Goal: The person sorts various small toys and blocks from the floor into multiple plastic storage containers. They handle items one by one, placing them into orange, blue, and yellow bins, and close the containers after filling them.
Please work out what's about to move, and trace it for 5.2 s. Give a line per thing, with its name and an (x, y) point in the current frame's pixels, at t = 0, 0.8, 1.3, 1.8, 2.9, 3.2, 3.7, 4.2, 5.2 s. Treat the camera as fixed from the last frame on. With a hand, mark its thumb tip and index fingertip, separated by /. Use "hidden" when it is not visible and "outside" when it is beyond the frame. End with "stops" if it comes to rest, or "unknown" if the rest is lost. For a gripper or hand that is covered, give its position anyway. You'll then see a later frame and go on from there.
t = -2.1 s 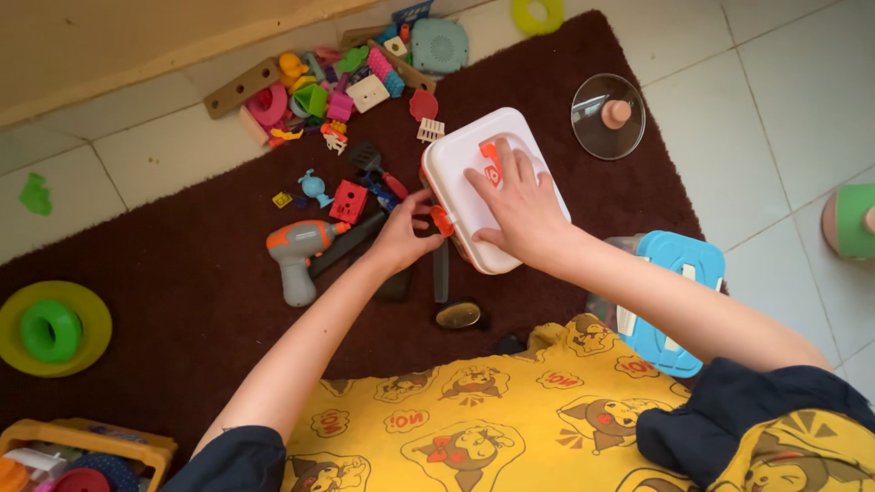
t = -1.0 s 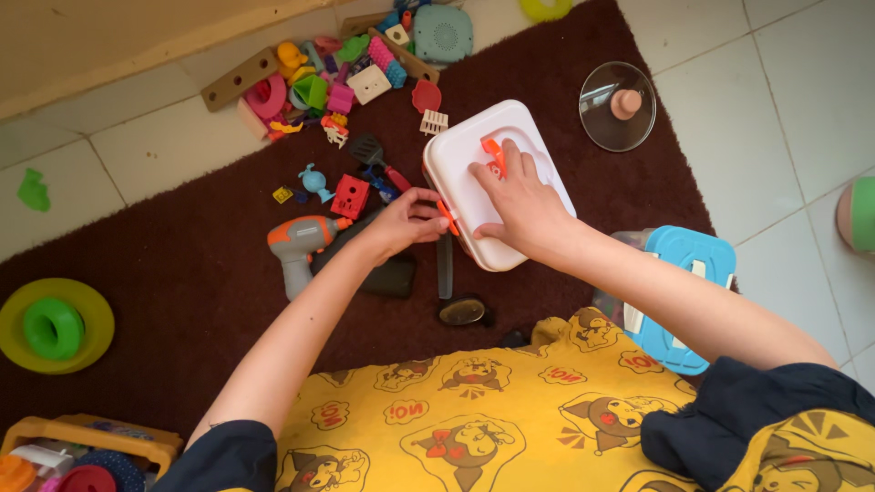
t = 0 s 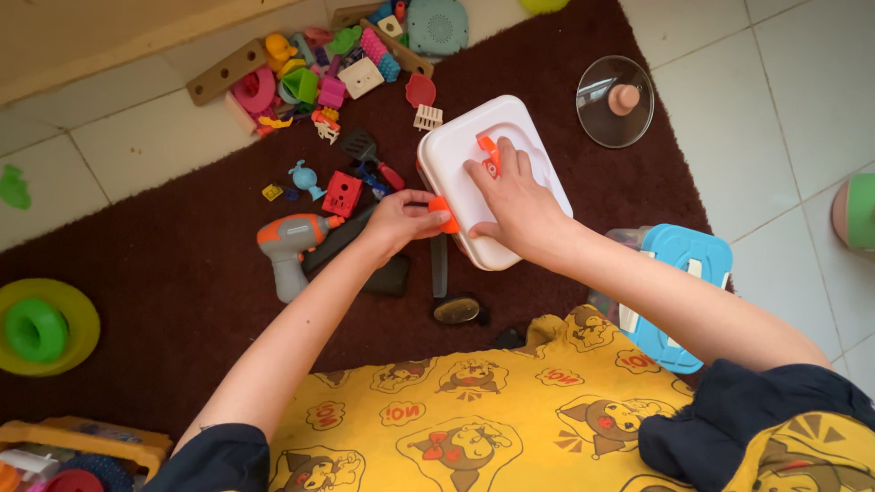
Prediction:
white toy case with orange handle: (492, 182) (498, 183) (507, 178) (720, 163) (801, 296) (801, 289) stops
small oval hairbrush: (458, 312) (458, 312) (458, 312) (458, 312) (458, 312) (458, 312) (469, 301) (458, 238) (144, 272)
gray comb: (439, 265) (439, 265) (439, 265) (439, 265) (439, 265) (439, 265) (439, 265) (443, 172) (401, 218)
left hand: (444, 214)/(437, 201) (452, 207)/(449, 195) (473, 208)/(455, 194) (625, 181)/(604, 165) (735, 253)/(687, 285) (686, 227)/(654, 235) (454, 296)/(470, 277) (440, 239)/(459, 216) outside
right hand: (477, 237)/(468, 165) (502, 190)/(524, 107) (531, 156)/(528, 146) (706, 169)/(690, 156) (813, 298)/(783, 284) (869, 206)/outside (600, 84)/(637, 24) (465, 183)/(473, 154) (153, 264)/(180, 250)

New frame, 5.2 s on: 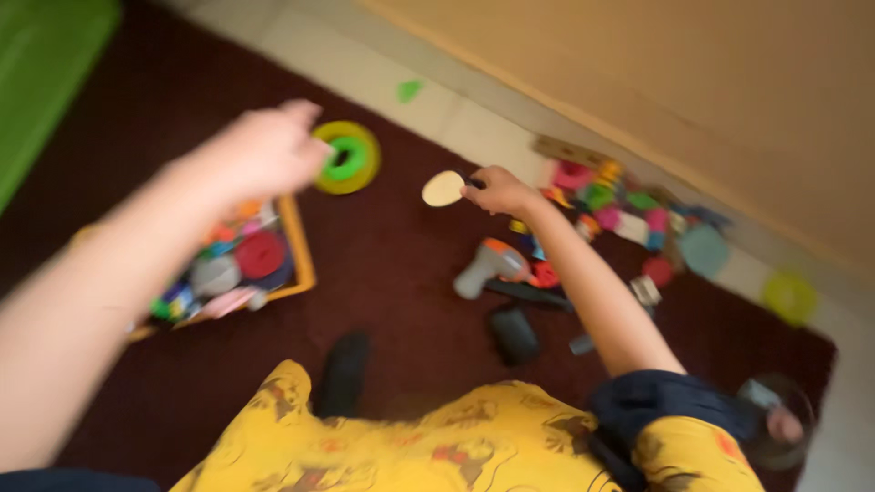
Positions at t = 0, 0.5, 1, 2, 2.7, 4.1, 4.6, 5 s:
yellow-orange toy bin: (219, 267) (219, 267) (223, 260) (647, 187) (757, 347) (779, 372) stops
small oval hairbrush: (446, 189) (428, 190) (412, 190) stops
left hand: (320, 154)/(304, 110) (65, 285)/(74, 284) (88, 286)/(103, 282) (517, 132)/(525, 140) (672, 270)/(671, 281) (550, 159)/(547, 128) (292, 162)/(234, 125) outside
right hand: (464, 192)/(476, 199) (382, 190)/(383, 176) (292, 223)/(300, 230) (820, 231)/(799, 234) (842, 416)/(823, 410) (679, 157)/(698, 150) (420, 37)/outside (299, 97)/(290, 60)

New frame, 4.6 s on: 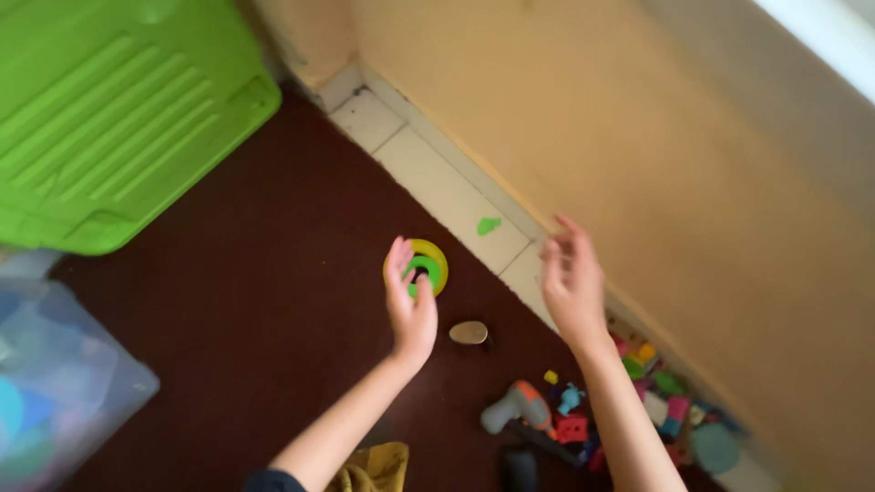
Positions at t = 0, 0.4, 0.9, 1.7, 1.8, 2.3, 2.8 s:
large clear tub of toys: (57, 383) (57, 383) (57, 383) (57, 383) (57, 383) (26, 431) (28, 449)
left hand: (421, 273)/(398, 234) (150, 367)/(80, 344) outside outside outside outside outside
right hand: (551, 244)/(558, 219) (482, 276)/(484, 249) (303, 278)/(303, 253) (182, 284)/(218, 271) (168, 273)/(212, 263) (145, 256)/(169, 270) (147, 272)/(171, 281)

